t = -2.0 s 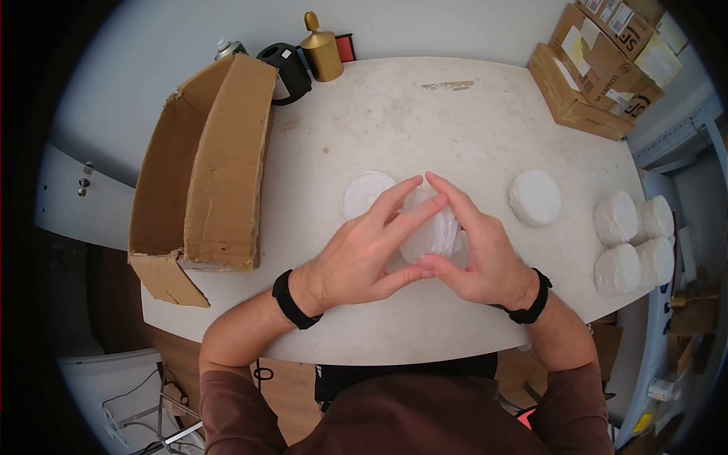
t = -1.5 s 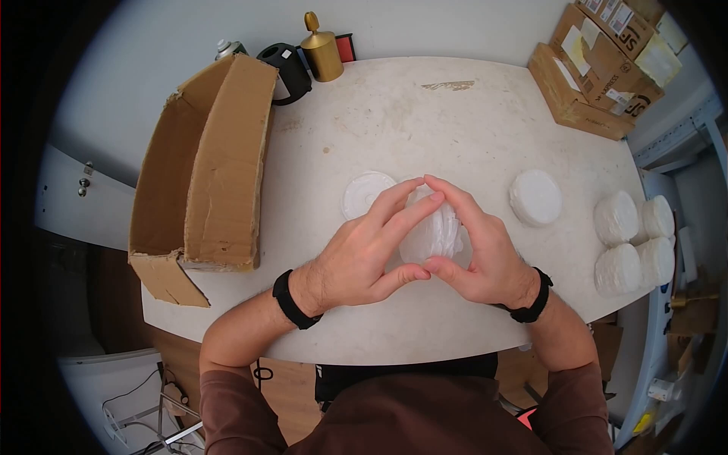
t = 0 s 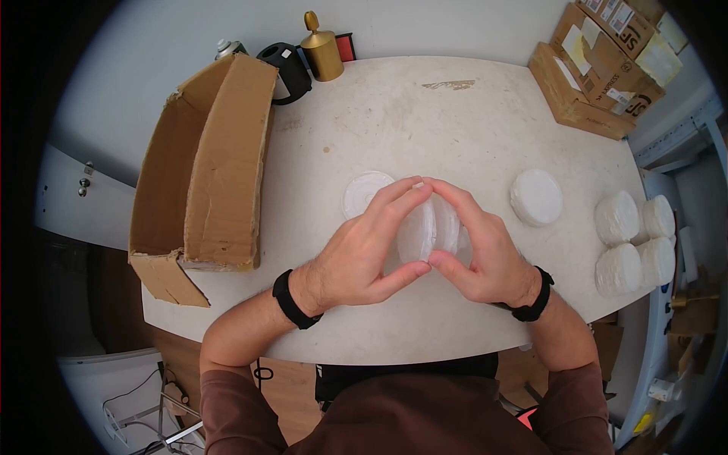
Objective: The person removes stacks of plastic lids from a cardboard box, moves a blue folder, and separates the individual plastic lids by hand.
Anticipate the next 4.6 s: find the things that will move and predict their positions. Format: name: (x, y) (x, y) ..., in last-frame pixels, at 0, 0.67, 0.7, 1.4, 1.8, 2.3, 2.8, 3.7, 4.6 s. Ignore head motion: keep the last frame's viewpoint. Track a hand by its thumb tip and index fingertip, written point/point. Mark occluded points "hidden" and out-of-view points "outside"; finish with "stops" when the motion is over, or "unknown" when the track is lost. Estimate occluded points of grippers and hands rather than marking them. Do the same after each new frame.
stack of clear plastic lids: (433, 227) (437, 207) (438, 207) (435, 200) (437, 202) (437, 200) (439, 199) (444, 181) (449, 178)
clear plastic lid: hidden (412, 221) (413, 221) (408, 217) (413, 215) (413, 214) (413, 215) (383, 194) (376, 200)
left hand: (425, 267)/(427, 185) (420, 258)/(416, 177) (420, 258)/(416, 177) (416, 251)/(412, 173) (420, 255)/(423, 179) (421, 251)/(426, 179) (420, 254)/(421, 179) (402, 228)/(392, 157) (390, 228)/(392, 180)
right hand: (432, 256)/(431, 178) (438, 242)/(433, 232) (438, 242)/(434, 233) (433, 244)/(433, 231) (434, 246)/(429, 231) (435, 245)/(431, 236) (438, 242)/(436, 231) (462, 211)/(465, 204) (466, 203)/(471, 196)

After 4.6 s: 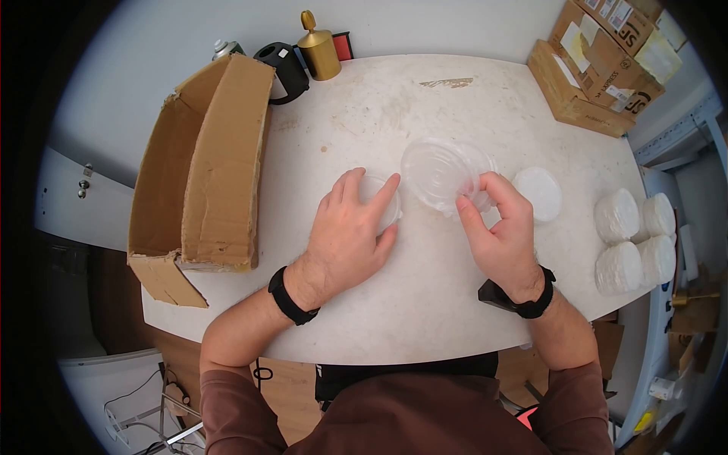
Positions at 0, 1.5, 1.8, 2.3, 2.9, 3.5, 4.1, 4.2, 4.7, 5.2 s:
stack of clear plastic lids: (446, 176) (434, 214) (441, 205) (454, 189) (453, 189) stops
clear plastic lid: hidden (415, 217) (407, 210) (380, 202) (373, 199) (375, 202) hidden hidden hidden hidden
left hand: (387, 227)/(389, 179) (413, 255)/(429, 186) (408, 247)/(415, 175) (388, 227)/(388, 180) (380, 224)/(380, 175) (393, 228)/(391, 177) (393, 224)/(395, 174) (395, 225)/(394, 174) (398, 229)/(388, 175) (399, 231)/(390, 177)
right hand: (464, 202)/(469, 195) (423, 247)/(434, 227) (421, 248)/(430, 222) (451, 203)/(454, 196) (449, 205)/(452, 198) stops

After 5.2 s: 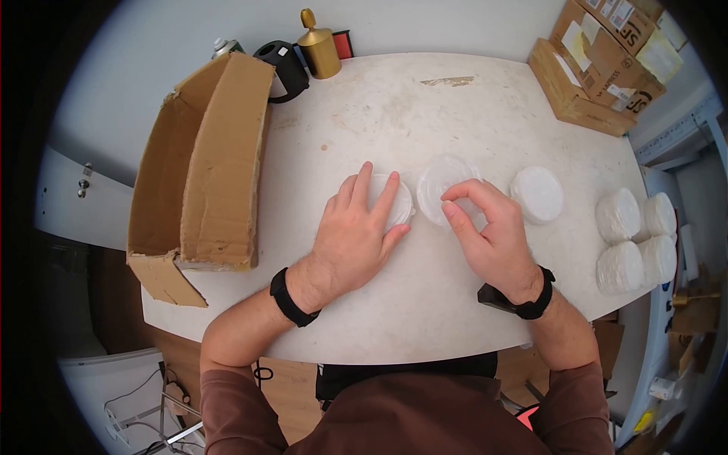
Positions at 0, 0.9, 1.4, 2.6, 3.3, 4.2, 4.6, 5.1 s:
stack of clear plastic lids: (449, 190) (449, 190) (449, 189) (429, 216) (435, 211) (466, 176) (461, 181) (453, 184)
clear plastic lid: hidden hidden hidden (422, 217) (422, 213) (388, 200) stops
left hand: (399, 230)/(390, 176) (401, 235)/(412, 188) (403, 241)/(414, 190) (421, 258)/(417, 196) (414, 250)/(411, 199) (394, 225)/(385, 183) (394, 230)/(388, 178) (407, 242)/(396, 173)
right hand: (449, 205)/(449, 199) (448, 208)/(449, 200) (451, 207)/(450, 196) (431, 251)/(434, 173) (429, 251)/(435, 171) (482, 199)/(491, 143) (478, 200)/(483, 145) (469, 204)/(474, 148)

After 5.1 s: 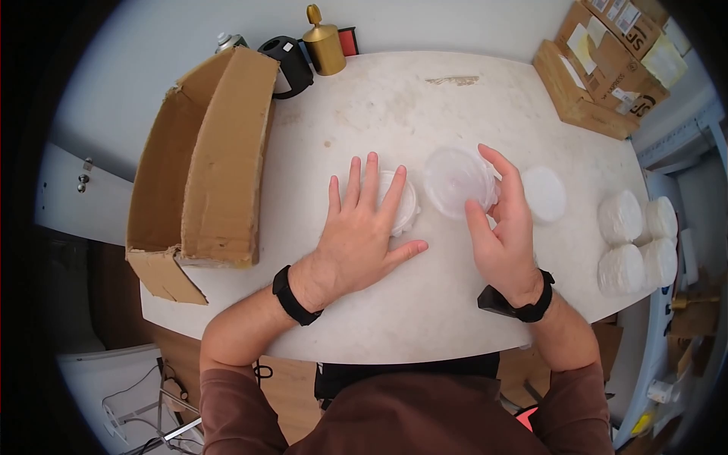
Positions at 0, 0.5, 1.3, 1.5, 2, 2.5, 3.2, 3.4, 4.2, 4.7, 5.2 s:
stack of clear plastic lids: (458, 183) (440, 214) (444, 217) (456, 223) (461, 211) (463, 212) (461, 212) (461, 212) (456, 216) stops
clear plastic lid: hidden hidden (432, 213) (429, 214) (398, 184) (392, 194) (391, 196) (396, 191) stops
left hand: (411, 241)/(402, 171) (421, 261)/(436, 183) (426, 269)/(420, 183) (426, 269)/(419, 182) (404, 218)/(386, 161) (397, 225)/(383, 177) (375, 233)/(412, 184) (380, 227)/(407, 180) (394, 225)/(397, 187) (391, 221)/(383, 210) (396, 221)/(384, 212)
right hand: (474, 204)/(480, 148) (445, 233)/(450, 163) (435, 258)/(450, 166) (438, 250)/(446, 175) (477, 199)/(476, 166) (478, 199)/(476, 167) (477, 200)/(475, 168) (477, 200)/(475, 168) (474, 202)/(467, 174) stops

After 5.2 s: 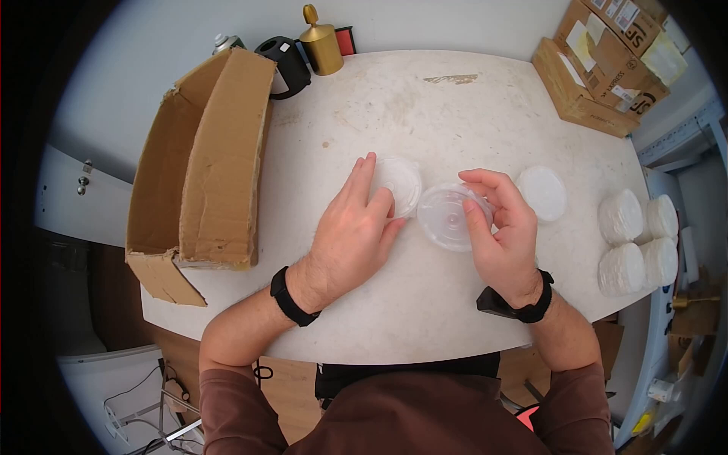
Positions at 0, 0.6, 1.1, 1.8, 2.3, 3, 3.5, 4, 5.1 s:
stack of clear plastic lids: (453, 216) (452, 216) (452, 217) (453, 217) (452, 218) (448, 223) (438, 236) (437, 240) (451, 203)
left hand: (394, 221)/(382, 212) (391, 216)/(379, 203) (393, 218)/(383, 199) (394, 222)/(385, 178) (402, 234)/(418, 182) (404, 241)/(403, 166) (417, 263)/(434, 188) (415, 275)/(456, 213) (407, 240)/(400, 173)
right hand: (469, 202)/(464, 175) (469, 203)/(463, 176) (469, 204)/(461, 177) (469, 203)/(463, 178) (468, 204)/(461, 179) (465, 207)/(460, 189) (451, 222)/(441, 205) (447, 223)/(441, 204) (458, 217)/(462, 167)

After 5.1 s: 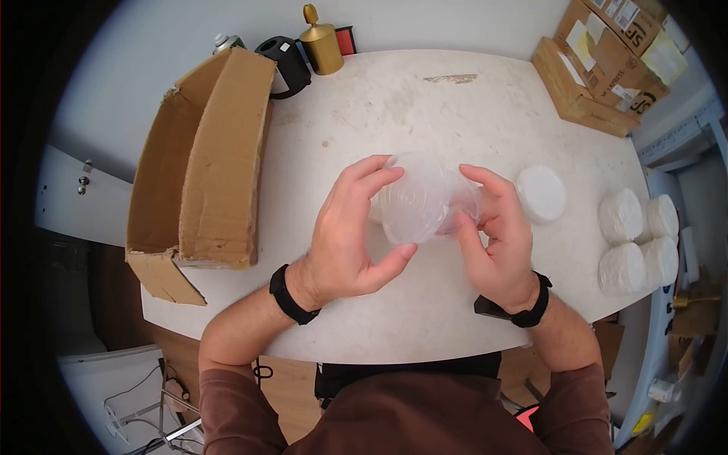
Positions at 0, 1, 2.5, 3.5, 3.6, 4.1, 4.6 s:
stack of clear plastic lids: (450, 201) (461, 186) (457, 188) (424, 222) (426, 224) (388, 189) (394, 197)
clear plastic lid: (414, 198) (388, 188) (385, 187) (385, 187) (385, 187) hidden hidden
left hand: (406, 239)/(399, 171) (394, 219)/(375, 182) (406, 238)/(407, 182) (416, 257)/(434, 180) (417, 258)/(433, 181) (398, 220)/(391, 162) (402, 223)/(391, 170)
right hand: (457, 215)/(462, 165) (479, 199)/(480, 154) (474, 198)/(474, 156) (442, 233)/(422, 193) (445, 230)/(426, 192) (459, 212)/(454, 170) (451, 217)/(441, 186)

